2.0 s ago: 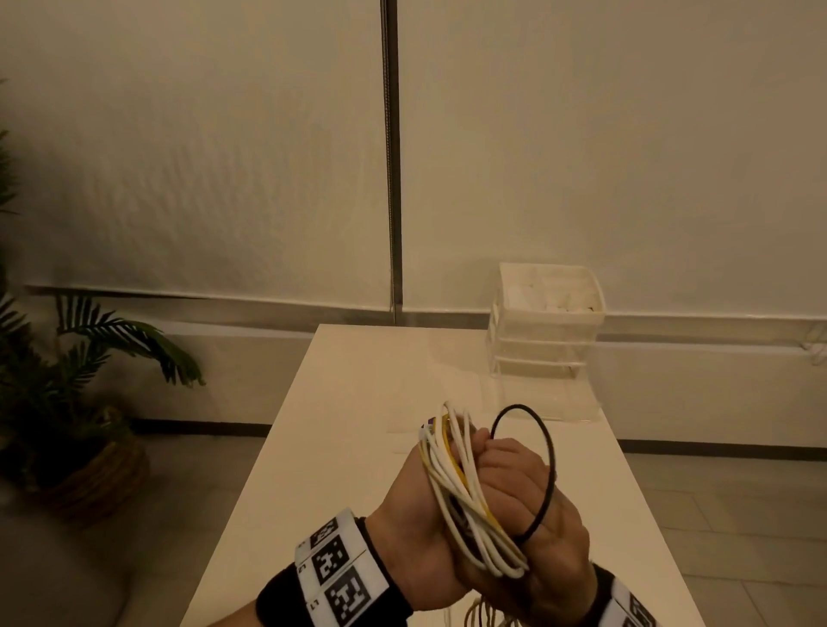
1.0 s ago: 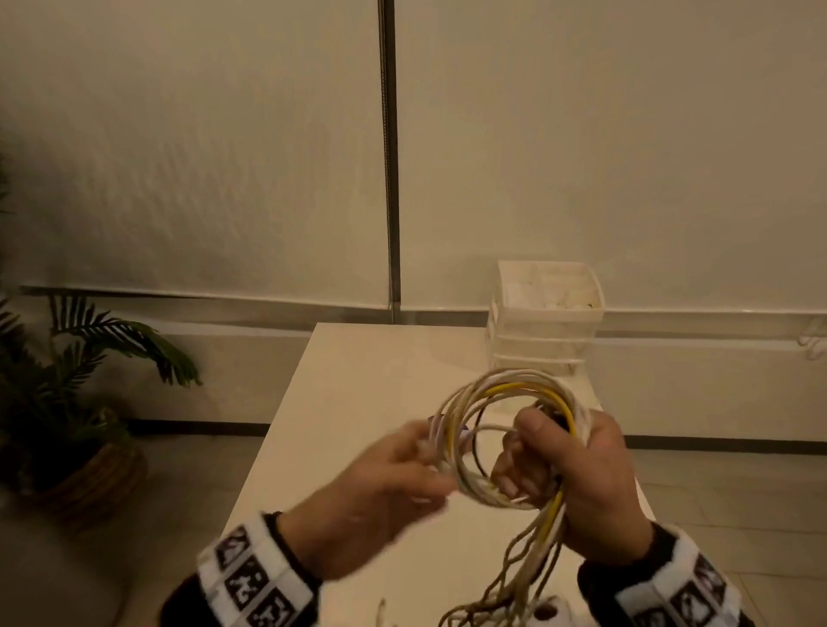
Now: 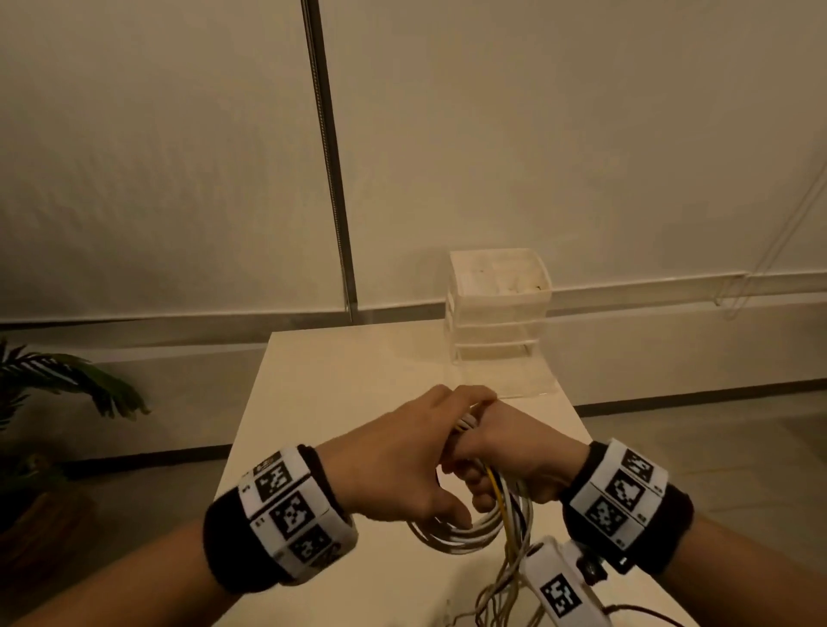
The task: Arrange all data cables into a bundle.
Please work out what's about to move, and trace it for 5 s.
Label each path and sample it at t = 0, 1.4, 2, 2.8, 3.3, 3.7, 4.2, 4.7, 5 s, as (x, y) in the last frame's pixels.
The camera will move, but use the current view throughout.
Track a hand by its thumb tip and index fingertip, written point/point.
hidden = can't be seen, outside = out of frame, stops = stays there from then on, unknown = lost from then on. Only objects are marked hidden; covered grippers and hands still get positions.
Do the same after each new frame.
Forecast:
bundle of white, yellow and black data cables: (465, 504) (451, 509) (444, 423) (431, 427) (436, 400) (433, 413) (432, 403) (438, 404) (421, 406)
left hand: (474, 512)/(499, 388) (476, 460)/(464, 448) (456, 370)/(444, 358) (419, 381)/(427, 373) (405, 357)/(418, 345) (429, 394)/(431, 371) (424, 355)/(424, 355) (448, 401)/(438, 342) (448, 398)/(455, 339)
right hand: (442, 464)/(449, 471) (507, 348)/(439, 394) (419, 441)/(424, 393) (428, 385)/(436, 389) (445, 396)/(443, 390) (451, 389)/(445, 395) (443, 421)/(441, 413) (468, 394)/(467, 408) (447, 376)/(438, 362)

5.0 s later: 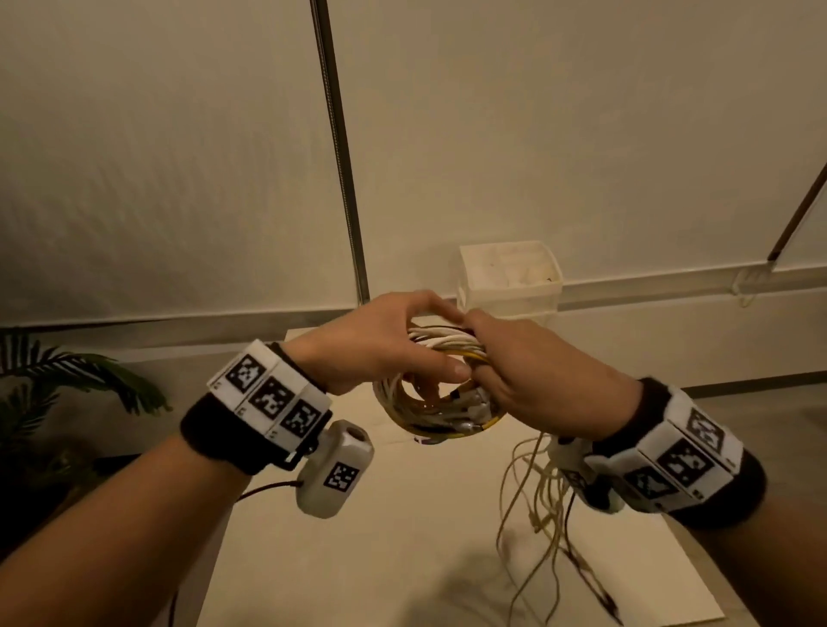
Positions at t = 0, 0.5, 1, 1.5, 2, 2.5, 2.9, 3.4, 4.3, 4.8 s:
bundle of white, yellow and black data cables: (439, 385) (458, 364) (462, 360) (454, 336) (461, 357) (441, 424) (447, 425) (468, 393) (471, 388) (476, 334)
left hand: (465, 376)/(469, 323) (466, 313)/(460, 331) (463, 301)/(451, 324) (432, 276)/(437, 296) (463, 334)/(438, 312) (504, 390)/(478, 361) (485, 362)/(455, 373) (453, 325)/(452, 350) (462, 359)/(464, 346) (453, 306)/(452, 297)
right hand: (463, 357)/(454, 344) (468, 341)/(475, 352) (477, 334)/(456, 377) (463, 369)/(458, 339) (461, 374)/(463, 339) (436, 411)/(457, 348) (439, 412)/(467, 349) (467, 390)/(478, 362) (475, 374)/(482, 354) (485, 340)/(483, 334)

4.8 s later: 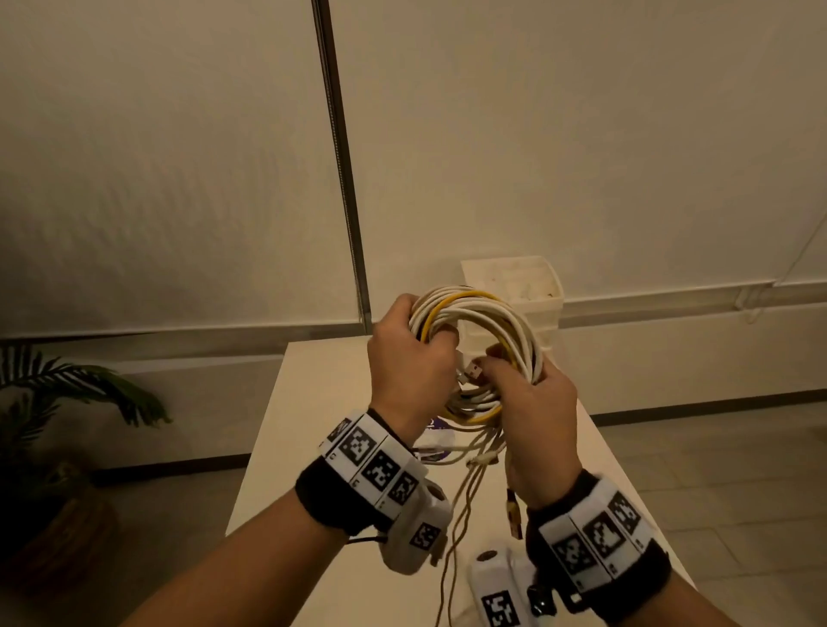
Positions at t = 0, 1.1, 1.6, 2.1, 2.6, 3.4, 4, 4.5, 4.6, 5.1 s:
bundle of white, yellow and black data cables: (473, 356) (476, 362) (478, 372) (468, 404) (456, 422) (475, 392) (472, 404) (422, 496) (423, 521) (423, 480)
left hand: (449, 328)/(449, 318) (479, 331)/(453, 322) (468, 322)/(462, 325) (461, 400)/(473, 332) (464, 401)/(449, 375) (446, 355)/(438, 346) (464, 387)/(436, 364) (439, 485)/(474, 367) (435, 506)/(477, 385) (425, 461)/(459, 391)
right hand: (481, 362)/(480, 356) (488, 370)/(493, 350) (505, 349)/(502, 349) (487, 368)/(485, 372) (476, 379)/(478, 391) (549, 386)/(514, 347) (476, 407)/(507, 352) (426, 475)/(403, 408) (430, 496)/(409, 430) (420, 455)/(433, 389)

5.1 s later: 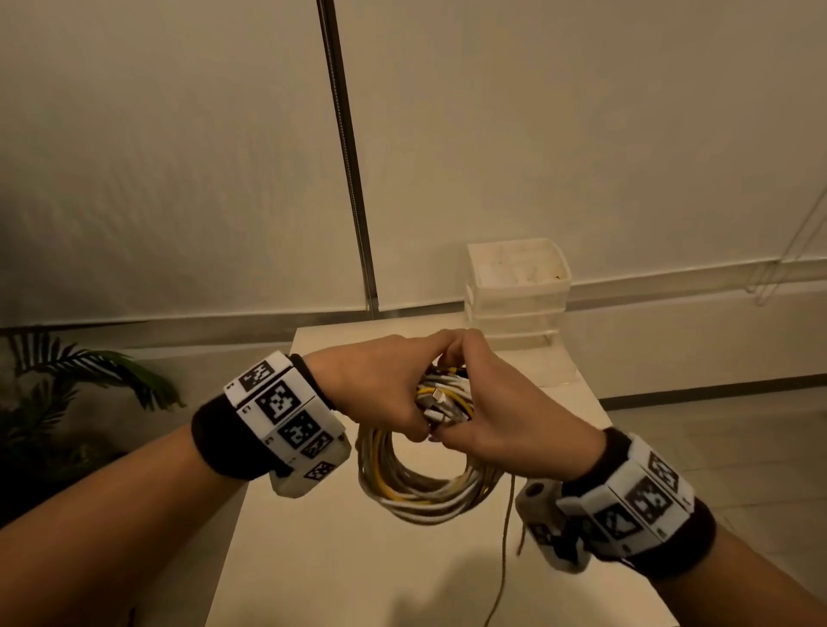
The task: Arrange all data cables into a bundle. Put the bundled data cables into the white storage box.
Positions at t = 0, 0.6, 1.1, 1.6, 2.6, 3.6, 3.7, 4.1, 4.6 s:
bundle of white, yellow and black data cables: (430, 450) (445, 359) (486, 336) (477, 347) (473, 328) (487, 320) (490, 323) (512, 349) (554, 409)
left hand: (432, 433)/(466, 365) (437, 346)/(418, 314) (487, 334)/(467, 300) (488, 364)/(453, 237) (445, 290)/(449, 286) (515, 412)/(465, 354) (516, 386)/(468, 336) (489, 344)/(480, 348) (536, 390)/(523, 400)
right hand: (428, 426)/(439, 362) (461, 355)/(477, 297) (510, 338)/(515, 319) (514, 331)/(505, 320) (490, 322)/(495, 308) (510, 316)/(507, 301) (508, 327)/(504, 310) (534, 362)/(544, 339) (571, 400)/(581, 397)

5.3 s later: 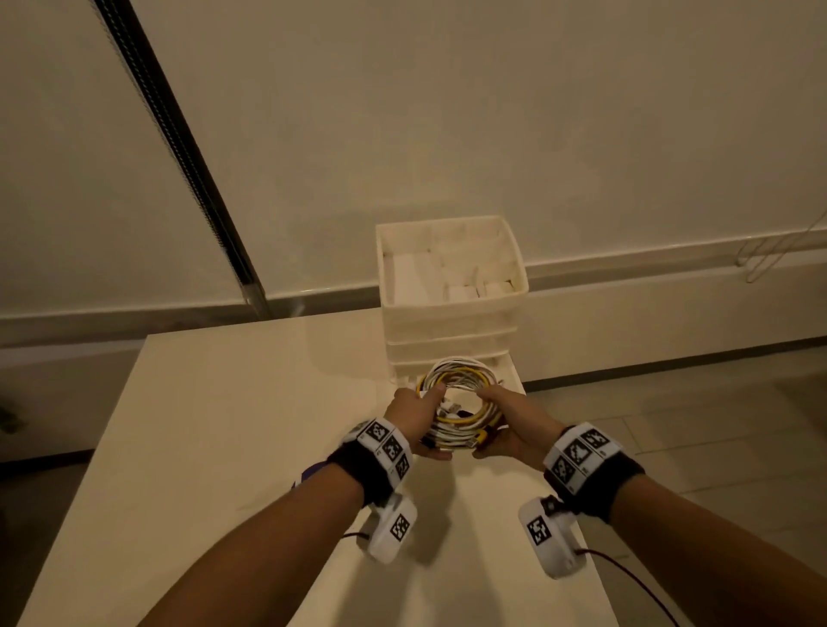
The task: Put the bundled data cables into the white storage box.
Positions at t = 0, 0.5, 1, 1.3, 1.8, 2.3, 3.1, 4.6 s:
bundle of white, yellow and black data cables: (460, 403) (461, 383) (460, 383) (460, 389) (458, 392) (458, 378) (452, 365) (452, 365)
translucent white storage box drawer: (456, 402) (456, 402) (456, 402) (456, 402) (456, 402) (456, 402) (456, 402) (455, 378)
left hand: (448, 384)/(436, 404) (451, 381)/(450, 397) (444, 368)/(450, 396) (441, 357)/(437, 397) (433, 363)/(420, 389) (442, 395)/(436, 367) (402, 377)/(378, 342) (426, 403)/(398, 340)
right hand: (473, 392)/(469, 407) (476, 385)/(478, 394) (470, 374)/(474, 395) (476, 362)/(475, 401) (474, 365)/(481, 392) (485, 368)/(487, 352) (507, 369)/(518, 333) (506, 388)/(499, 334)

